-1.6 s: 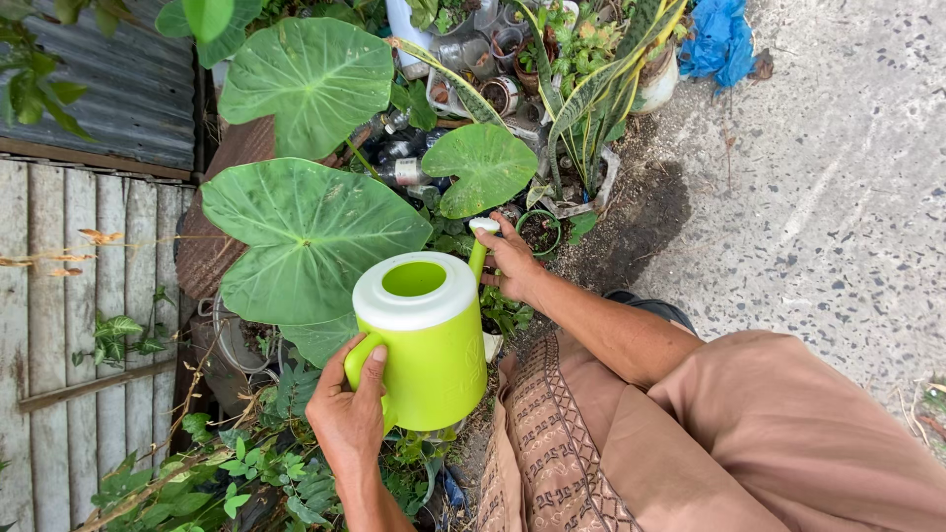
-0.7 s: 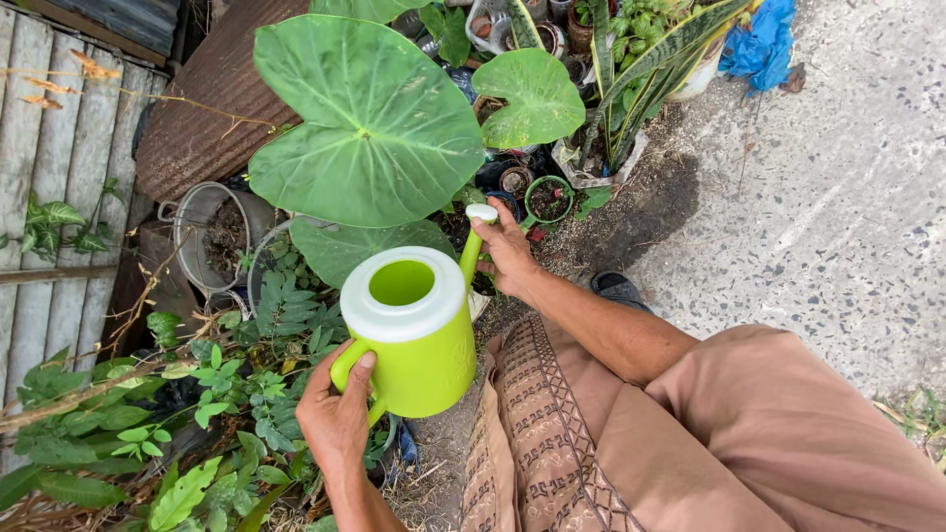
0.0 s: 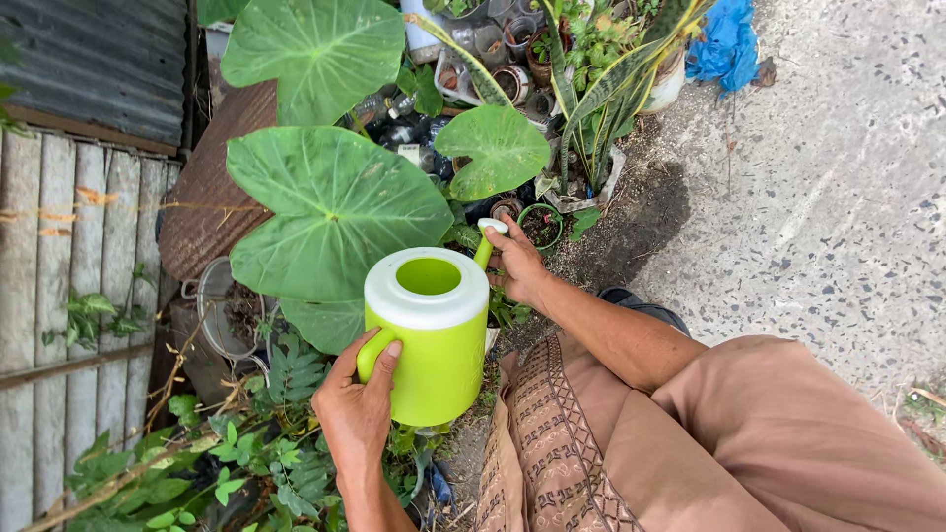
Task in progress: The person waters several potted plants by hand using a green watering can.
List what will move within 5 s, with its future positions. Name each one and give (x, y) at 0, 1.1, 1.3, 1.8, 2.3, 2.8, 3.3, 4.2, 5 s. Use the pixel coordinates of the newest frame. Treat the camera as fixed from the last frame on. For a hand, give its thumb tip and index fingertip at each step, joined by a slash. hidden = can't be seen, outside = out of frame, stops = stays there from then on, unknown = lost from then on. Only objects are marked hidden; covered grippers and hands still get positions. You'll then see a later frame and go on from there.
green watering can: (427, 332) (431, 342) (436, 350) (430, 352) (418, 339) (420, 343) (440, 356) (429, 329) (423, 325)
left hand: (391, 346)/(373, 334) (389, 372)/(374, 358) (392, 381)/(378, 366) (387, 373)/(370, 360) (382, 354)/(361, 337) (379, 362)/(361, 346) (400, 383)/(383, 369) (391, 345)/(372, 331) (380, 345)/(365, 331)

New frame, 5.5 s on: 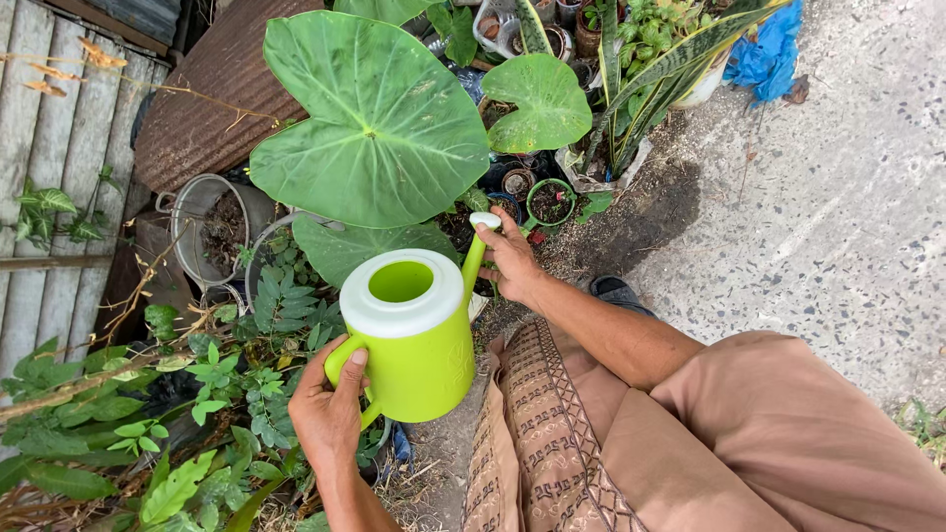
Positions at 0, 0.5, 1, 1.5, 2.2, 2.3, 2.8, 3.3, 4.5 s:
green watering can: (409, 331) (423, 331) (413, 318) (412, 320) (439, 363) (441, 372) (433, 384) (434, 378) (443, 394)
left hand: (359, 354)/(344, 339) (380, 348)/(364, 332) (379, 327)/(356, 307) (371, 339)/(351, 321) (400, 391)/(381, 376) (402, 397)/(383, 382) (400, 400)/(379, 380) (398, 405)/(375, 382) (408, 419)/(391, 404)
right hand: (480, 227)/(493, 208) (491, 224)/(499, 208) (487, 216)/(497, 203) (485, 218)/(500, 200) (490, 248)/(499, 228) (485, 254)/(493, 236) (468, 268)/(477, 252) (477, 261)/(485, 244) (471, 271)/(478, 254)

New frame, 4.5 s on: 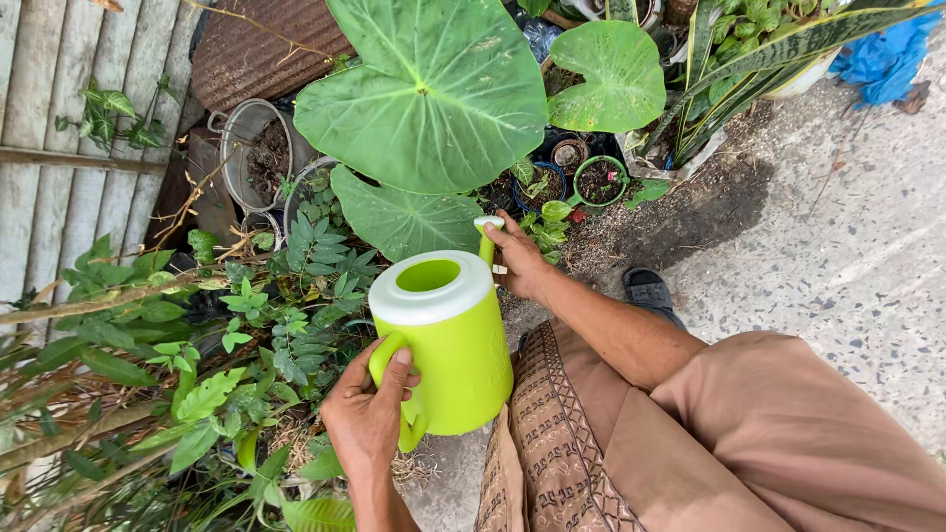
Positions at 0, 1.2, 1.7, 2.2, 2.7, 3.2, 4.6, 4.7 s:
green watering can: (440, 340) (442, 281) (443, 247) (444, 233) (452, 242) (451, 241) stops
left hand: (401, 355)/(388, 338) (390, 291)/(380, 277) (403, 237)/(388, 220) (404, 226)/(389, 209) (404, 246)/(394, 233) stops
right hand: (488, 226)/(499, 210) (524, 186)/(537, 171) (531, 159)/(543, 150) (533, 148)/(548, 137) (536, 149)/(552, 133) (539, 148)/(552, 134) stops

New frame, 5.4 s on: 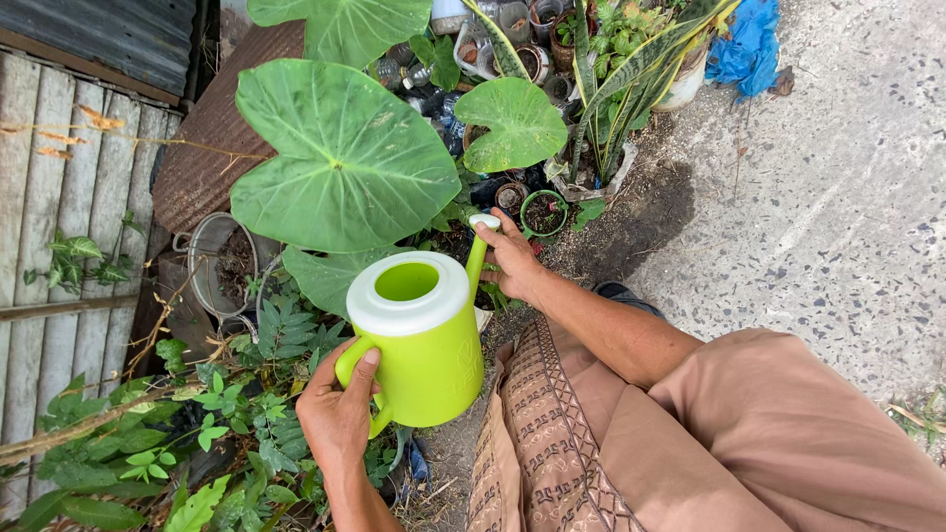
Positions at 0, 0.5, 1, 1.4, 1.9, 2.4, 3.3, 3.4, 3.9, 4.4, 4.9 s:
green watering can: (417, 335) (419, 324) (425, 309) (433, 322) (430, 396) outside (347, 495) (341, 496) (325, 513) outside (331, 529)
left hand: (373, 355)/(359, 339) (382, 332)/(365, 316) (386, 335)/(368, 318) (390, 369)/(375, 354) (390, 452)/(381, 441) outside outside outside outside outside outside
right hand: (479, 227)/(492, 210) (486, 217)/(495, 203) (498, 202)/(509, 185) (492, 205)/(506, 178) (463, 260)/(471, 232) (397, 398)/(403, 375) (364, 373)/(378, 354) (363, 371)/(377, 354) (356, 381)/(372, 355) (362, 428)/(376, 396) (370, 389)/(384, 365)

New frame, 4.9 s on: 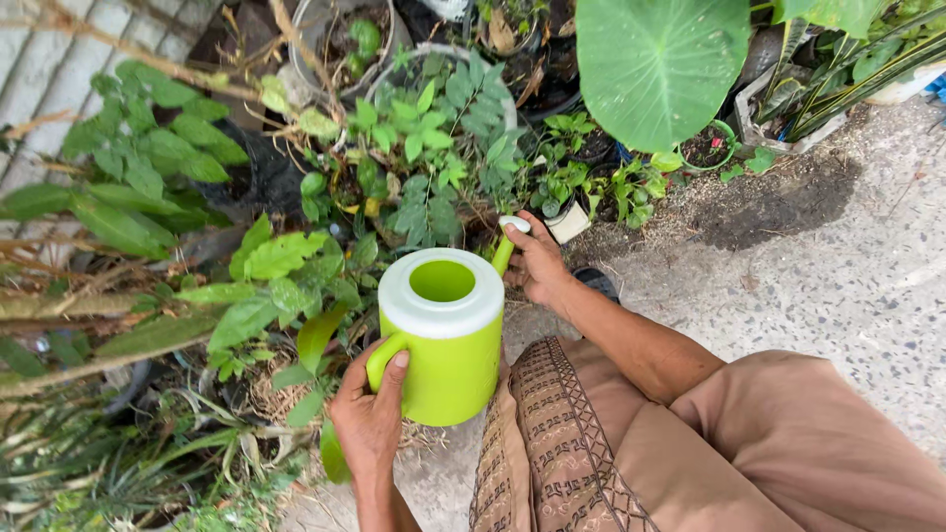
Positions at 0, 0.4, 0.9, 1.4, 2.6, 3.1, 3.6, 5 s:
green watering can: (440, 334) (447, 305) (441, 304) (420, 318) (434, 310) (432, 304) (413, 323) (444, 306)
left hand: (400, 358)/(385, 341) (415, 317)/(398, 298) (407, 320)/(391, 297) (372, 338)/(357, 321) (415, 318)/(394, 292) (397, 318)/(378, 297) (366, 345)/(352, 330) (431, 313)/(412, 282)
right hand: (510, 227)/(520, 213) (522, 209)/(533, 199) (519, 206)/(528, 196) (502, 220)/(515, 205) (513, 218)/(523, 208) (514, 208)/(524, 194) (488, 223)/(503, 204) (521, 215)/(529, 205)

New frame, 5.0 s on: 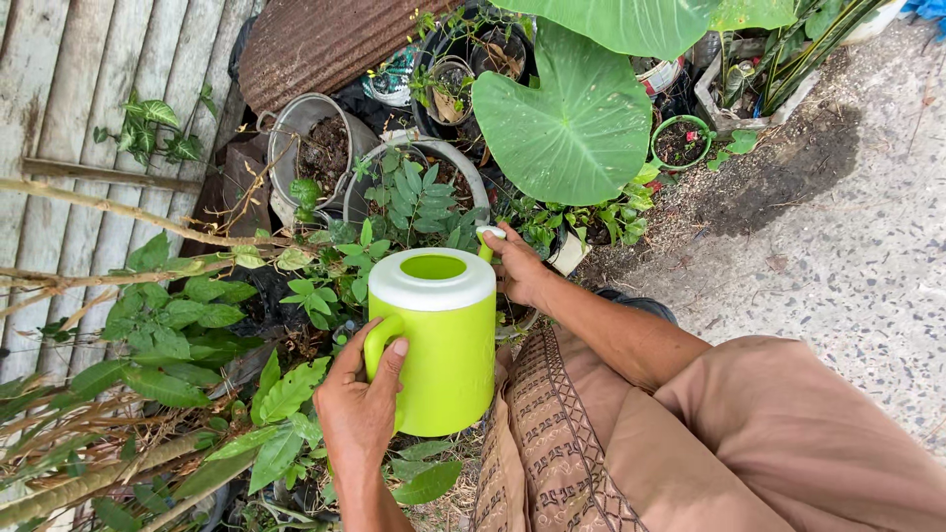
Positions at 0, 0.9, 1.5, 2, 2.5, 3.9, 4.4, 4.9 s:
green watering can: (432, 338) (414, 366) (413, 370) (422, 344) (425, 342) (418, 395) (435, 353) (431, 346)
left hand: (399, 345)/(380, 323) (368, 397)/(357, 386) (359, 393)/(351, 380) (376, 345)/(362, 333) (385, 344)/(369, 330) (368, 422)/(355, 408) (398, 360)/(377, 343) (393, 359)/(374, 340)
right hand: (487, 234)/(497, 223) (460, 252)/(475, 232) (466, 255)/(474, 240) (481, 239)/(493, 226) (482, 234)/(490, 221) (466, 274)/(473, 260) (489, 242)/(501, 231) (488, 232)/(493, 220)

